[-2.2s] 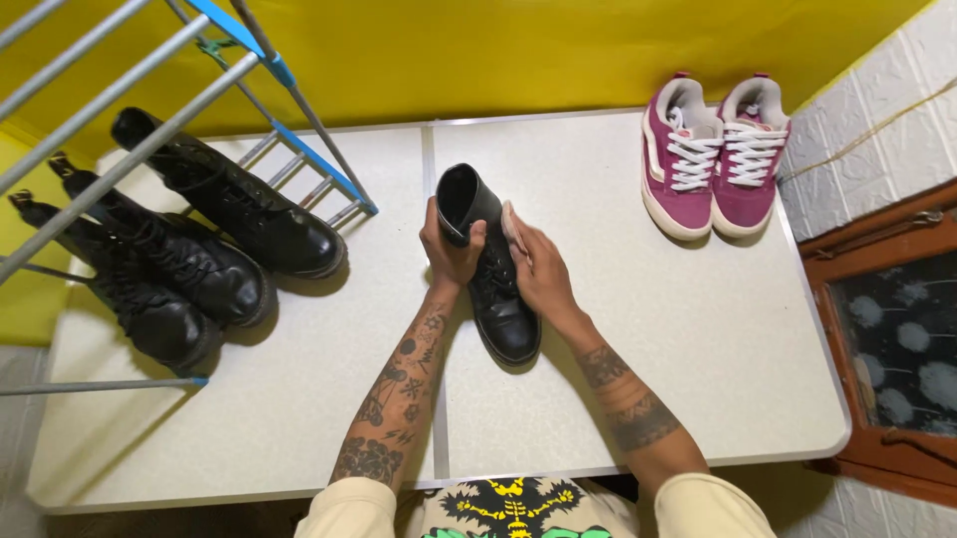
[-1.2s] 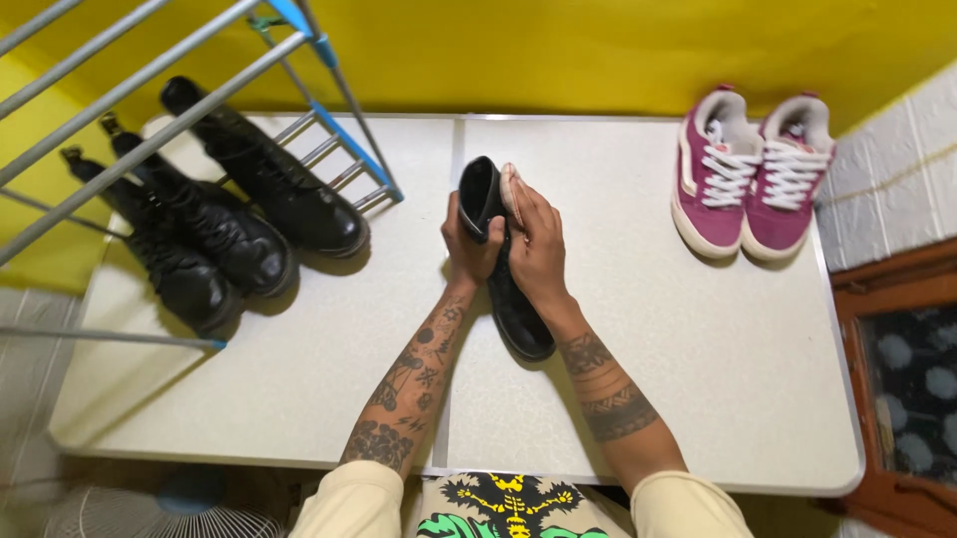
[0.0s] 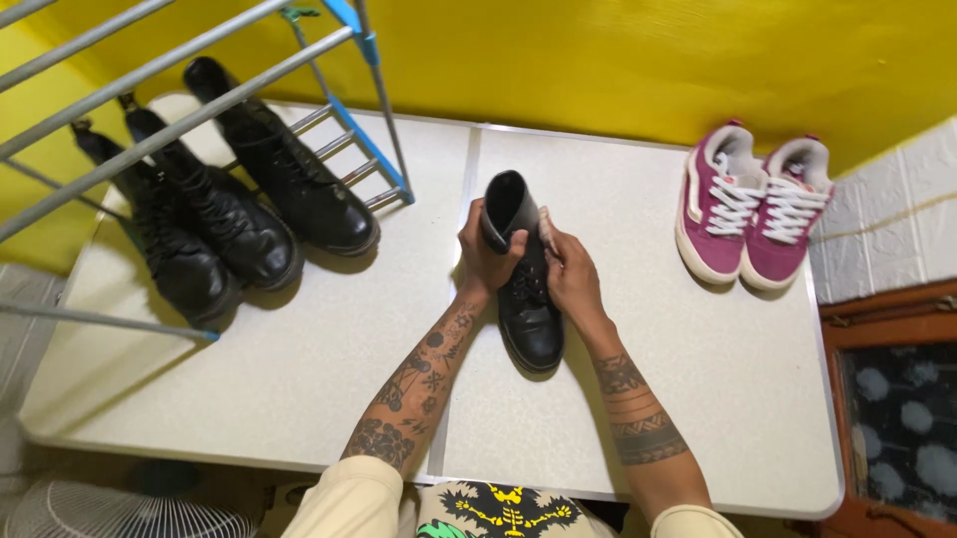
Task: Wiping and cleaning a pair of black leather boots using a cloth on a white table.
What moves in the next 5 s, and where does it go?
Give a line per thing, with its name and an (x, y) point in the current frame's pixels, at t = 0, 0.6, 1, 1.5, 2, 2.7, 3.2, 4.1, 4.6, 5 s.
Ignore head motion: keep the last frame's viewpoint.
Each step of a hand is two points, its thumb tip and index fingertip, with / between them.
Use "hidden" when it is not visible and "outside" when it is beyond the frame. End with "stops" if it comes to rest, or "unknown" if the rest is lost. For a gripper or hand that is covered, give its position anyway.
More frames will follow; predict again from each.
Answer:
small pale pink cloth: (546, 230) (537, 197) (532, 186) (536, 206) (516, 183) (528, 184) (542, 243) (542, 212) (521, 229) (527, 193)
left hand: (527, 228)/(501, 202) (523, 237)/(504, 207) (521, 227)/(497, 197) (515, 231)/(496, 203) (517, 231)/(489, 204) (533, 249)/(499, 194) (530, 221)/(511, 164) (506, 192)/(514, 177) (493, 193)/(506, 176) (500, 201)/(498, 178)
right hand: (551, 252)/(547, 224) (540, 230)/(544, 193) (537, 209)/(537, 179) (541, 232)/(537, 195) (526, 218)/(516, 176) (537, 214)/(527, 176) (548, 262)/(543, 238) (544, 237)/(545, 204) (543, 262)/(525, 230) (527, 218)/(527, 190)

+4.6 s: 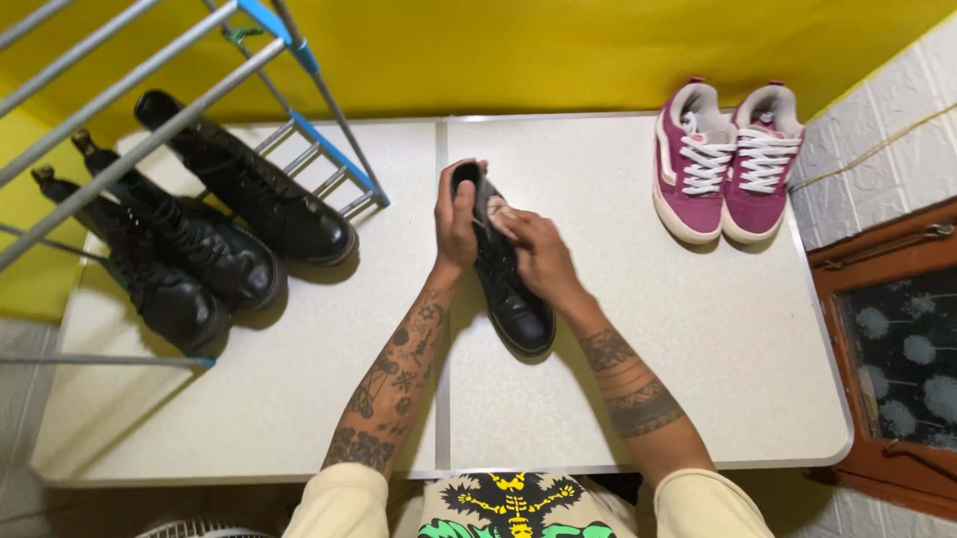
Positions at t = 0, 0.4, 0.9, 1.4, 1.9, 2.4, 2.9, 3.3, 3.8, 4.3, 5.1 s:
black leather lace-up boot: (501, 269) (496, 268) (496, 268) (499, 265) (503, 260) (498, 261) (476, 242) (485, 234) (484, 225) stops
small pale pink cloth: (499, 215) (499, 178) (504, 226) (494, 191) (511, 189) (514, 239) (500, 245) (522, 273) (495, 298) (497, 296) (480, 312)
left hand: (463, 183)/(475, 165) (471, 190)/(467, 167) (455, 198)/(476, 177) (441, 200)/(470, 168) (447, 190)/(482, 179) (445, 189)/(470, 179) (421, 170)/(435, 174) (434, 161)/(443, 165) (443, 158)/(455, 167) (451, 151)/(455, 168) (450, 154)/(455, 171)
right hand: (526, 245)/(504, 215) (503, 203)/(499, 175) (525, 246)/(504, 225) (520, 229)/(502, 190) (520, 216)/(514, 185) (537, 265)/(516, 236) (512, 273)/(499, 242) (547, 296)/(521, 266) (519, 309)/(496, 291) (518, 299)/(500, 280) (518, 319)/(481, 300)

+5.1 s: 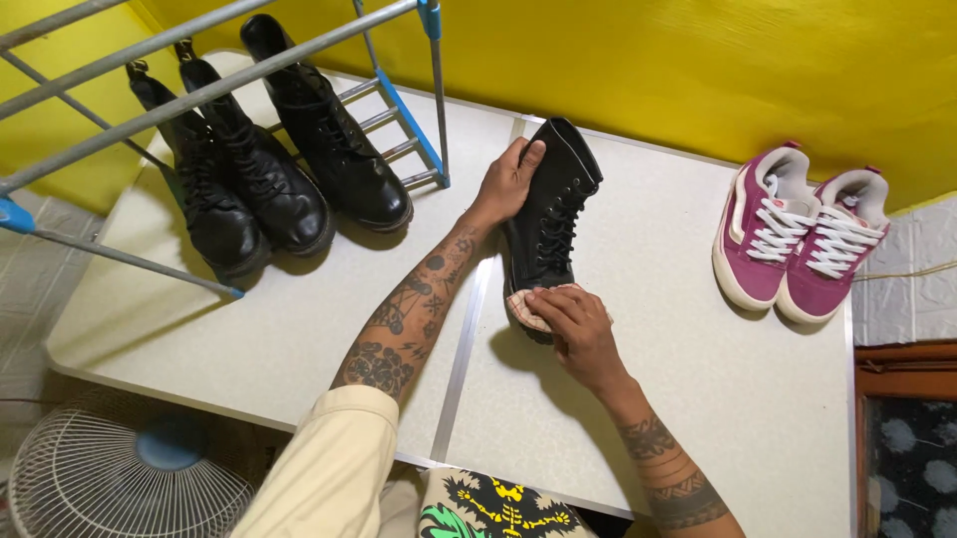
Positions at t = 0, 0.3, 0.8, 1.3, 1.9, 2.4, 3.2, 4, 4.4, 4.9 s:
black leather lace-up boot: (547, 224) (549, 230) (549, 222) (556, 224) (553, 230) (551, 220) (581, 222) (545, 264) (552, 259) (520, 243)
small pale pink cloth: (525, 308) (580, 296) (534, 303) (593, 289) (586, 298) (515, 320) (612, 271) (559, 236) (601, 256) (537, 240)
left hand: (539, 146)/(534, 165) (541, 147)/(539, 162) (539, 144)/(531, 159) (546, 142)/(541, 161) (542, 148)/(539, 157) (535, 154)/(530, 164) (588, 154)/(562, 161) (549, 191)/(549, 195) (531, 182)/(544, 185) (516, 189)/(530, 169)
right hand: (559, 325)/(531, 297) (602, 318)/(583, 287) (555, 323)/(541, 293) (611, 305)/(597, 281) (610, 321)/(590, 289) (537, 331)/(516, 312) (628, 307)/(618, 263) (568, 271)/(560, 225) (626, 300)/(608, 253) (554, 265)/(543, 225)

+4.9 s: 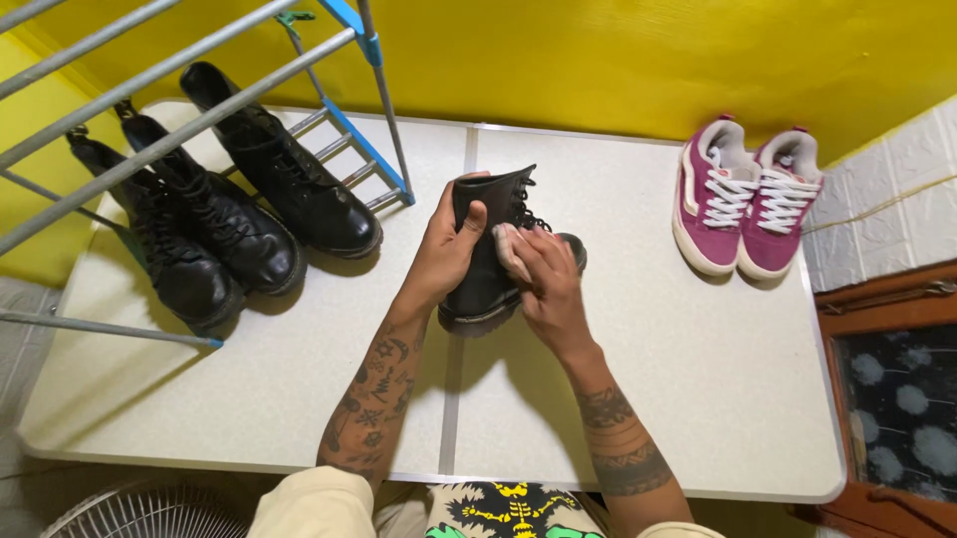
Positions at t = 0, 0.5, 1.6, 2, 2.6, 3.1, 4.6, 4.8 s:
black leather lace-up boot: (492, 256) (511, 245) (513, 238) (498, 247) (496, 242) (499, 229) (540, 253) (529, 255)
small pale pink cloth: (508, 248) (513, 249) (556, 234) (536, 234) (580, 223) (479, 273) (566, 243) (581, 231)
left hand: (479, 204)/(490, 180) (501, 210)/(508, 181) (461, 187)/(473, 176) (449, 200)/(452, 192) (448, 203)/(447, 205) (433, 202)/(444, 214) (521, 265)/(496, 227) (521, 276)/(504, 248)
right hand: (529, 269)/(512, 233) (530, 270)/(516, 239) (581, 266)/(562, 228) (553, 261)/(540, 226) (601, 248)/(586, 220) (499, 292)/(478, 268) (589, 270)/(571, 232) (601, 258)/(582, 223)

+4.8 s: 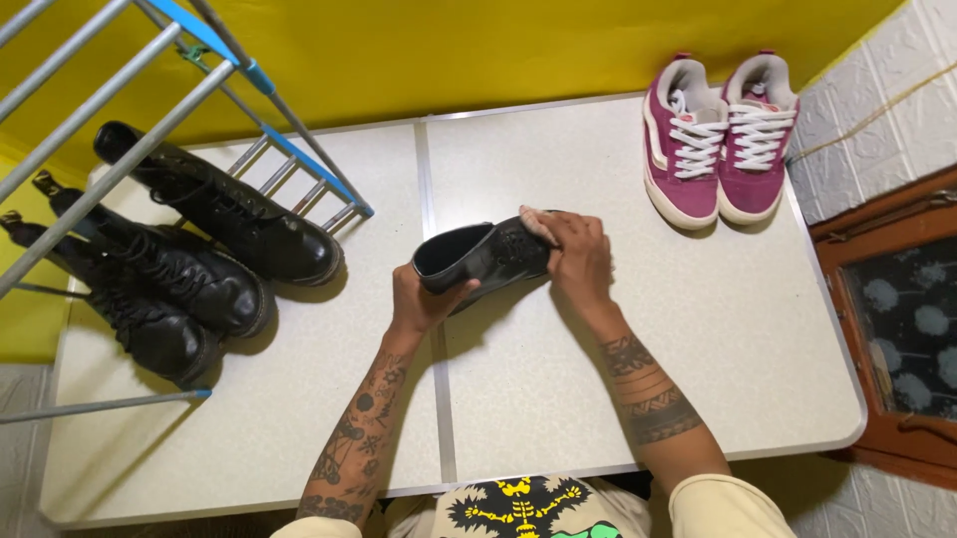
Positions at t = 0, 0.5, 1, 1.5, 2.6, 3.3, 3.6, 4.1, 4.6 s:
small pale pink cloth: (535, 224) (519, 218) (552, 194) (532, 228) (550, 191) (543, 239) (554, 201) (535, 232) (462, 279)
left hand: (481, 282)/(461, 257) (473, 271)/(450, 247) (474, 269)/(456, 253) (470, 273)/(455, 254) (475, 276)/(463, 267) (473, 275)/(460, 261) (449, 292)/(454, 258) (436, 263)/(449, 266) (423, 254)/(442, 270)
right hand: (561, 247)/(535, 216) (537, 235)/(521, 211) (573, 217)/(556, 191) (557, 252)/(538, 220) (568, 201)/(556, 190) (558, 263)/(547, 233) (568, 223)/(558, 197) (530, 257)/(525, 236) (483, 292)/(463, 271)

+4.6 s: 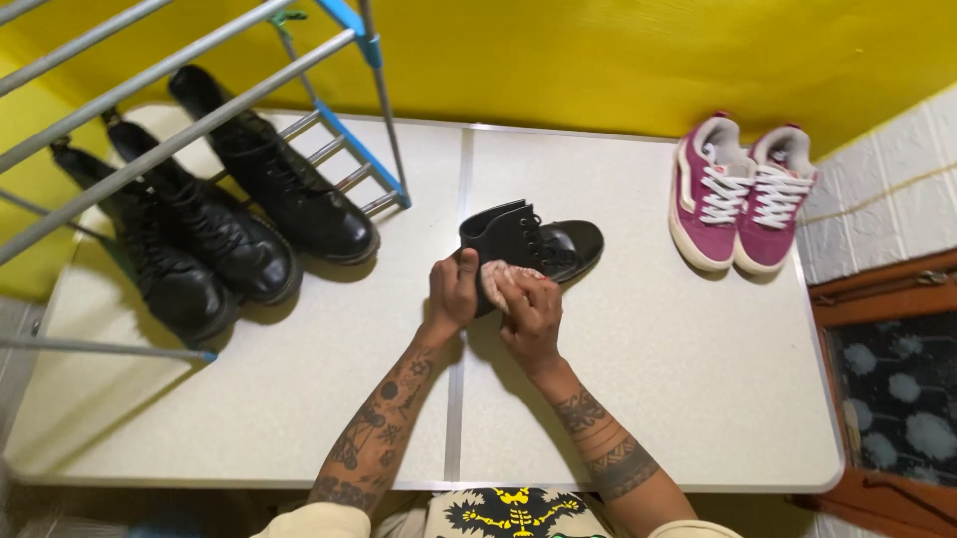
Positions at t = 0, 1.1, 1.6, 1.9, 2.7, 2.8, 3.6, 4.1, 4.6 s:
small pale pink cloth: (501, 281) (538, 284) (562, 217) (570, 208) (573, 203) (572, 207) (561, 204) (576, 231) (574, 203)
left hand: (470, 250)/(476, 270) (468, 249)/(473, 275) (509, 290)/(484, 280) (505, 266)/(485, 274) stops
right hand: (517, 297)/(505, 274) (536, 297)/(535, 280) (586, 234)/(568, 208) (588, 229)/(575, 201) (590, 224)/(578, 198) (587, 230)/(578, 204) (579, 218)/(567, 202) (596, 256)/(583, 221) (591, 219)/(578, 201)

